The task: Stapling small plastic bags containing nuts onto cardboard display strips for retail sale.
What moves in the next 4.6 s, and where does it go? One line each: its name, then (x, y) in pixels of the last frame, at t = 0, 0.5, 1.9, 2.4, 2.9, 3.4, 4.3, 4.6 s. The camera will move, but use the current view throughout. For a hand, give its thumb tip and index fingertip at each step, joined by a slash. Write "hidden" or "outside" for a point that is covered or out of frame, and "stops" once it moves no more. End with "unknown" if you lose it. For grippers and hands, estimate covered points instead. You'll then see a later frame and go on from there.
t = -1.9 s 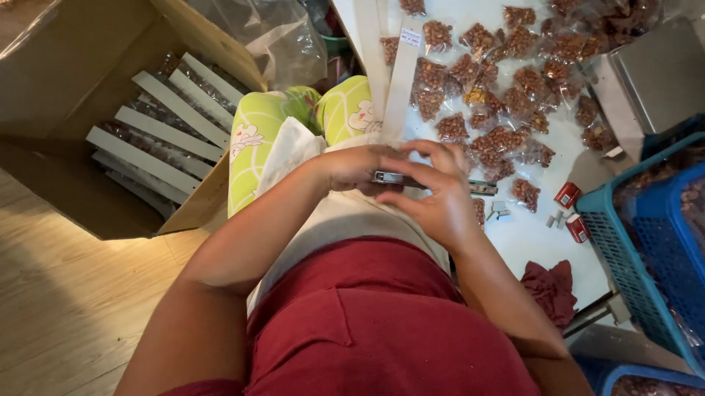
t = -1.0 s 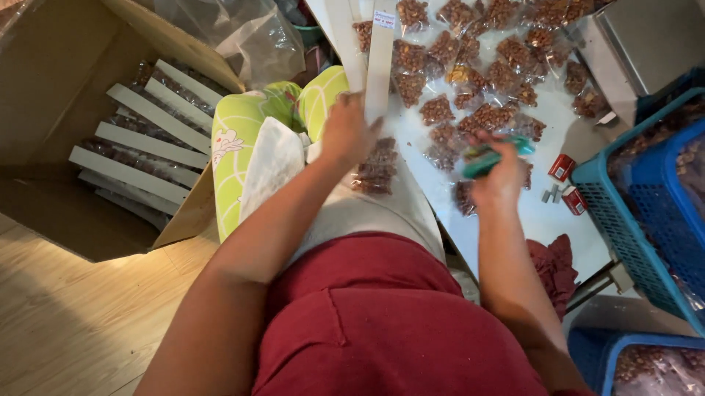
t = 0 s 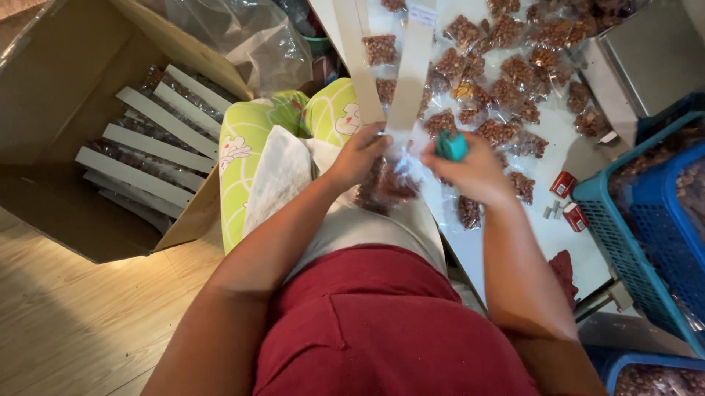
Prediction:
green stapler: (451, 146) (441, 122) (466, 126) (471, 110) (462, 102) (488, 137) (454, 97) (446, 102)
labelled cardboard strip with nut bags: (404, 108) (403, 101) (416, 96) (430, 89) (417, 104) (390, 99) (430, 86) (450, 87)
small bag of nuts: (397, 179) (392, 165) hidden hidden hidden hidden hidden hidden
small bag of nuts: hidden hidden (408, 160) (408, 153) (408, 158) (387, 145) hidden hidden
left hand: (395, 137)/(395, 125) (388, 136)/(393, 130) (404, 117)/(410, 119) (406, 128)/(410, 110) (400, 134)/(401, 122) (388, 120)/(385, 109) (406, 117)/(415, 92) (417, 131)/(424, 109)
right hand: (424, 169)/(429, 158) (402, 126)/(415, 125) (436, 144)/(440, 133) (490, 69)/(478, 85) (429, 94)/(440, 101) (471, 139)/(486, 133) (486, 37)/(462, 48) (482, 53)/(464, 54)

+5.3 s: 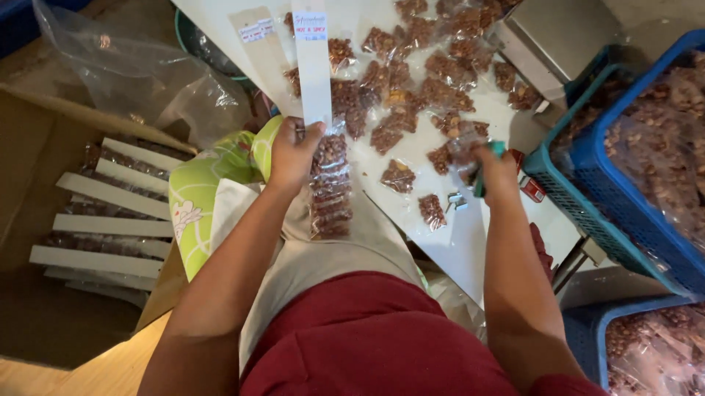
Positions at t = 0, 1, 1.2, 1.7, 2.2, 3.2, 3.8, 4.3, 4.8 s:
green stapler: (488, 165) (394, 114) (387, 113) (372, 104) (454, 113) (382, 97) (399, 89) (371, 89) (412, 179)
labelled cardboard strip with nut bags: (322, 123) (353, 113) (345, 113) (353, 117) (296, 128) (342, 117) (338, 118) (351, 120) (323, 121)
small bag of nuts: (465, 151) (349, 154) (344, 158) (351, 154) (304, 144) hidden hidden hidden hidden
small bag of nuts: hidden hidden hidden hidden hidden (357, 135) (351, 140) (355, 141) (324, 110)
left hand: (321, 123)/(309, 125) (323, 119)/(341, 126) (334, 129)/(338, 124) (342, 134)/(347, 121) (288, 113)/(288, 115) (327, 109)/(340, 111) (331, 125)/(339, 114) (345, 131)/(347, 109) (300, 92)/(311, 96)
right hand: (469, 152)/(483, 153) (359, 131)/(372, 120) (354, 127)/(367, 118) (395, 56)/(375, 72) (432, 123)/(458, 108) (356, 105)/(359, 95) (386, 55)/(396, 59) (398, 46)/(377, 60) (406, 186)/(400, 181)

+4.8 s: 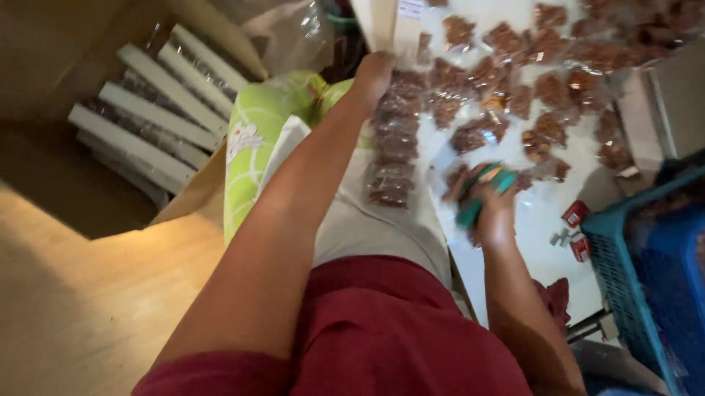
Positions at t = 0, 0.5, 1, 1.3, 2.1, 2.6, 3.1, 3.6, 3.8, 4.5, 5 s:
green stapler: (483, 192) (409, 227) (396, 201) (391, 158) (483, 169) (499, 98) (524, 79) (498, 50) (515, 75) (483, 57) (488, 39)
labelled cardboard strip with nut bags: (401, 97) (394, 104) (392, 97) (390, 93) (395, 106) (432, 109) (439, 107) (425, 108) (408, 110) (416, 103) (429, 109)
small bag of nuts: (407, 86) (403, 82) (403, 82) (402, 83) (399, 100) hidden hidden hidden hidden hidden hidden
small bag of nuts: (458, 182) (458, 182) (458, 182) (458, 182) (458, 182) (434, 127) (440, 117) (432, 112) (417, 104) hidden hidden
small bag of nuts: hidden hidden hidden hidden hidden hidden hidden hidden (479, 77) (429, 91) (441, 99)
left hand: (393, 57)/(399, 66) (384, 64)/(381, 71) (384, 64)/(382, 71) (384, 63)/(381, 65) (408, 69)/(387, 62) (441, 83)/(445, 84) (437, 89)/(444, 62) (421, 90)/(432, 65) (415, 73)/(410, 75) (420, 54)/(423, 57) (442, 70)/(455, 33)
right hand: (473, 196)/(469, 189) (418, 232)/(394, 192) (398, 218)/(386, 189) (387, 172)/(390, 117) (473, 183)/(483, 182) (457, 107)/(471, 89) (543, 32)/(534, 41) (495, 37)/(486, 44) (488, 84)/(514, 81) (444, 58)/(453, 58) outside/(509, 18)

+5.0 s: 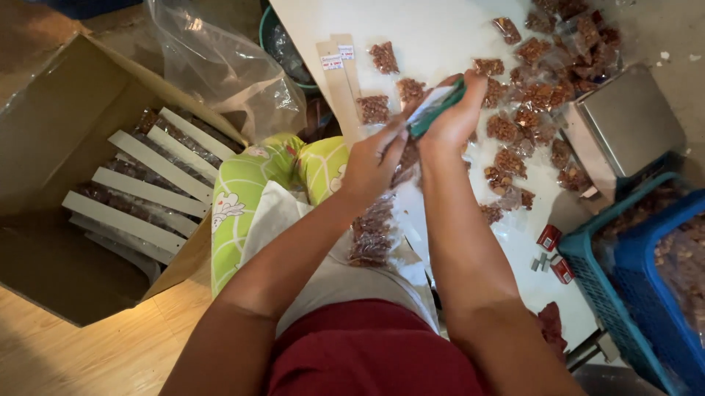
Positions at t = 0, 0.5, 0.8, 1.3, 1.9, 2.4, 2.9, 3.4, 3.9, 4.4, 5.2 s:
green stapler: (437, 108) (521, 151) (543, 174) (491, 155) (414, 149) (450, 152) (429, 176) (443, 167) (441, 146) (395, 151) (430, 164)
labelled cardboard strip with nut bags: (397, 171) (294, 201) (131, 126) hidden hidden hidden hidden hidden hidden hidden hidden
labelled cardboard display strip: (340, 97) (340, 97) (340, 97) (340, 97) (336, 92) (329, 77) (387, 112) (406, 101) (414, 99) (409, 96) (389, 100)
small bag of nuts: hidden hidden hidden hidden hidden (432, 151) (383, 202) (394, 197) (396, 188) (380, 192) hidden
small bag of nuts: hidden hidden hidden hidden (388, 151) (388, 151) (388, 151) (388, 151) (388, 151) (385, 167) (379, 195)
left hand: (402, 137)/(409, 106) (274, 165)/(288, 169) (101, 99)/(120, 102) (354, 162)/(327, 141) (331, 149)/(336, 149) (344, 160)/(347, 151) (374, 164)/(384, 162) (391, 168)/(396, 161) (390, 172)/(395, 155) (377, 173)/(379, 159) (366, 163)/(373, 160)
right hand: (473, 75)/(451, 91) (486, 147)/(509, 113) (560, 139)/(549, 132) (467, 132)/(483, 129) (417, 156)/(421, 142) (435, 165)/(441, 149) (397, 179)/(410, 177) (409, 170)/(422, 168) (472, 103)/(452, 116) (411, 110)/(408, 123) (408, 180)/(410, 172)

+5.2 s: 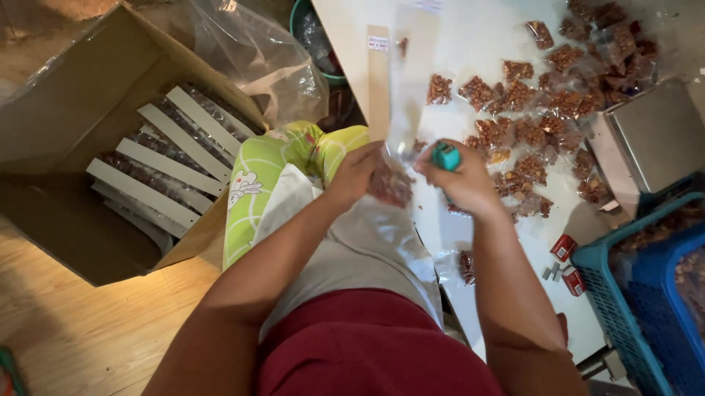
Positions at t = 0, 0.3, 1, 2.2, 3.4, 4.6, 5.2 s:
green stapler: (445, 156) (450, 144) (438, 122) (448, 143) (508, 176) (456, 141) (447, 158)
labelled cardboard display strip: (410, 88) (413, 82) (466, 80) (414, 82) (405, 125) (496, 98) (386, 128)
small bag of nuts: (391, 184) (401, 177) (403, 164) hidden hidden hidden hidden
small bag of nuts: hidden hidden hidden (400, 177) (395, 198) hidden hidden
left hand: (381, 151)/(388, 149) (395, 152)/(402, 150) (396, 158)/(402, 133) (387, 144)/(399, 147) (397, 172)/(395, 169) (424, 162)/(435, 129) (386, 158)/(380, 156)
right hand: (422, 171)/(424, 162) (420, 153)/(428, 147) (474, 80)/(448, 94) (421, 149)/(427, 144) (484, 186)/(499, 186) (493, 113)/(476, 109) (442, 164)/(458, 154)

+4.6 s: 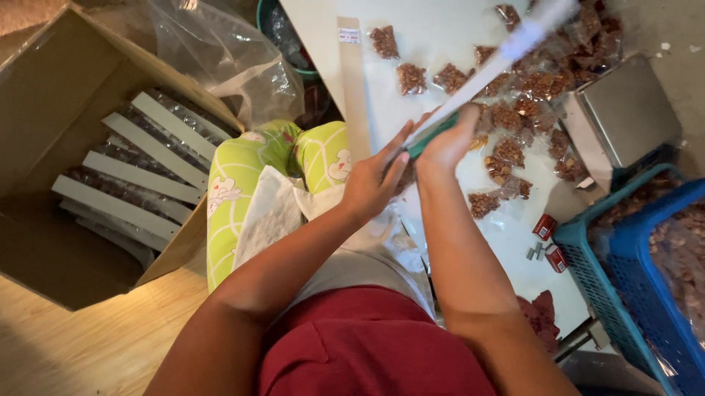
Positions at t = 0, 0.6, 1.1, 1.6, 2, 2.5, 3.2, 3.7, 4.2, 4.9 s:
green stapler: (433, 134) (426, 151) (423, 146) (431, 138) (423, 133) (501, 143) (549, 213) (583, 288) (458, 161) (432, 132)
labelled cardboard display strip: (468, 90) (362, 125) (398, 118) (396, 113) (432, 110) (371, 146) (368, 131) (373, 135) (377, 138) (394, 130)
small bag of yellow snacks: (478, 141) (478, 141) (478, 141) (478, 141) (478, 141) (478, 141) (508, 212) (550, 285) stops
small bag of nuts: hidden (431, 138) (387, 178) (386, 173) (379, 176) (373, 178) (370, 178) (374, 182) (376, 177) hidden
small bag of nuts: (434, 169) (434, 169) (434, 169) (434, 169) (434, 169) (434, 169) (434, 169) (434, 169) (428, 167) (387, 170)
left hand: (402, 159)/(410, 125) (365, 156)/(359, 154) (375, 150)/(381, 148) (378, 153)/(382, 139) (394, 163)/(404, 130) (364, 161)/(365, 156) (368, 154)/(364, 156) (374, 152)/(370, 146) (375, 154)/(373, 148) (382, 148)/(387, 139)
right hand: (468, 103)/(451, 101) (422, 157)/(437, 146) (404, 162)/(404, 150) (402, 141)/(413, 138) (452, 94)/(428, 111) (483, 147)/(490, 151) (527, 218)/(540, 216) (561, 286)/(595, 298) (451, 172)/(460, 169) (404, 143)/(413, 138)

